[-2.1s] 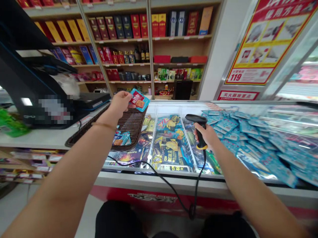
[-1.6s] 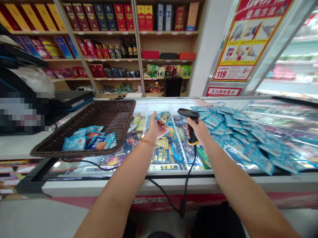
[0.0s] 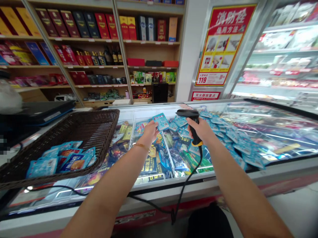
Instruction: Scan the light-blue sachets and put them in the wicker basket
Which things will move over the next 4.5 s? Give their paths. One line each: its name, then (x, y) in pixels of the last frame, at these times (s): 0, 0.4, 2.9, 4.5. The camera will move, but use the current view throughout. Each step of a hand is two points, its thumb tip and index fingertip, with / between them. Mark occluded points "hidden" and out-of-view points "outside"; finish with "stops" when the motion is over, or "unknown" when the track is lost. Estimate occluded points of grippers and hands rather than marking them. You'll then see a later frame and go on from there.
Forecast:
black and yellow barcode scanner: (192, 123) (233, 121) (165, 131) (224, 118)
right hand: (184, 118)/(190, 125) (226, 114)/(230, 121) (158, 129)/(164, 132) (217, 111)/(220, 118)

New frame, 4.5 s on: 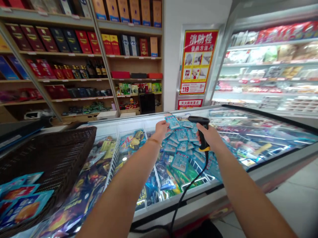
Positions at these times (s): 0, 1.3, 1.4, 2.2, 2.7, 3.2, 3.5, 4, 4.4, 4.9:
black and yellow barcode scanner: (202, 130) (145, 149) (146, 150) (148, 150) (149, 148) (156, 143) (154, 144) (153, 145) (152, 147) (142, 152)
light-blue sachet: hidden hidden hidden (59, 163) (68, 142) (132, 142) (130, 157) (131, 153) (118, 145) (120, 141)
right hand: (195, 123)/(198, 130) (139, 143)/(145, 148) (140, 145)/(146, 150) (140, 146)/(147, 149) (142, 144)/(148, 148) (150, 137)/(155, 142) (147, 139)/(153, 143) (147, 141)/(152, 146) (144, 142)/(151, 147) (134, 154)/(142, 156)

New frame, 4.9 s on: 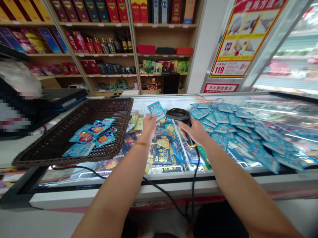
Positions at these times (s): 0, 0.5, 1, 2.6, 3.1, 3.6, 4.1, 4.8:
black and yellow barcode scanner: (183, 122) (183, 123) (237, 111) (190, 124) (191, 124) (191, 124) (190, 122) (185, 124)
light-blue sachet: (157, 111) (157, 112) (188, 101) hidden hidden hidden hidden hidden
light-blue sachet: hidden hidden hidden hidden hidden (107, 98) (158, 105) (156, 112)
left hand: (160, 112)/(158, 115) (160, 112)/(157, 114) (191, 105)/(185, 109) unknown
right hand: (177, 122)/(182, 126) (177, 124)/(182, 128) (230, 105)/(233, 112) (183, 118)/(188, 122) (183, 119)/(189, 124) (183, 119)/(188, 123) (183, 119)/(185, 123) (179, 125)/(183, 129)

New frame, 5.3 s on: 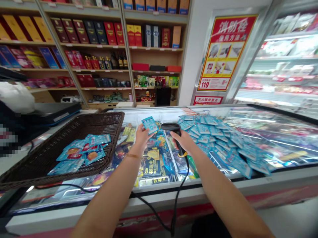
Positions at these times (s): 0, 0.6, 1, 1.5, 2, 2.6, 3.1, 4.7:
black and yellow barcode scanner: (175, 134) (249, 120) (236, 123) (182, 126) (175, 137) (176, 135) (172, 137) (247, 124)
light-blue sachet: (150, 125) (210, 113) hidden hidden hidden hidden hidden hidden
light-blue sachet: hidden hidden hidden hidden hidden (143, 114) (149, 128) (206, 116)
left hand: (152, 128)/(148, 123) (209, 115)/(205, 109) (201, 117)/(198, 112) (130, 116)/(129, 113) (111, 136)/(104, 132) (142, 114)/(139, 111) (151, 130)/(145, 126) (206, 109)/(202, 109)
right hand: (169, 131)/(174, 136) (241, 113)/(244, 119) (228, 116)/(232, 122) (176, 120)/(180, 127) (168, 132)/(173, 135) (170, 131)/(174, 135) (167, 136)/(171, 140) (240, 117)/(242, 123)

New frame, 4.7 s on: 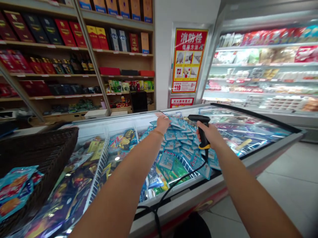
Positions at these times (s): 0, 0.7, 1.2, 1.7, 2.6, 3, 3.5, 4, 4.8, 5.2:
black and yellow barcode scanner: (202, 128) (145, 141) (124, 155) (132, 149) (137, 145) (128, 151) (126, 153) (127, 152) (125, 153) (139, 143)
light-blue sachet: hidden hidden hidden (49, 140) (112, 149) (109, 147) (105, 146) (106, 146) (103, 145) (111, 142)
left hand: (170, 115)/(168, 115) (94, 130)/(93, 126) (35, 186)/(23, 185) (47, 137)/(47, 137) (109, 145)/(108, 143) (111, 149)/(103, 143) (108, 146)/(100, 144) (108, 146)/(101, 144) (105, 145)/(97, 143) (112, 142)/(107, 141)
right hand: (195, 122)/(198, 127) (138, 134)/(143, 141) (116, 152)/(123, 156) (123, 145)/(129, 150) (130, 141)/(133, 145) (120, 153)/(127, 155) (120, 155)/(127, 158) (118, 155)/(128, 157) (118, 155)/(127, 158) (131, 140)/(138, 144)

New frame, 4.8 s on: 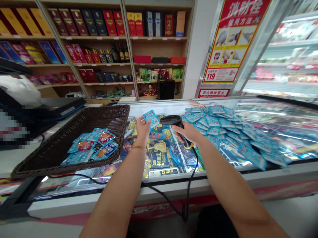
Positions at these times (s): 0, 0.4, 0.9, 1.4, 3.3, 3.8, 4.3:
black and yellow barcode scanner: (176, 126) (189, 120) (245, 109) (228, 110) (181, 126) (178, 128) (178, 129)
light-blue sachet: (151, 120) (157, 118) (197, 110) hidden hidden hidden hidden
left hand: (153, 120)/(146, 117) (158, 118)/(153, 117) (197, 105)/(192, 104) (187, 107)/(185, 105) unknown
right hand: (171, 127)/(176, 131) (182, 115)/(187, 121) (237, 102)/(241, 110) (219, 104)/(223, 111) (174, 125)/(180, 128) (172, 128)/(178, 132) (172, 130)/(177, 133)

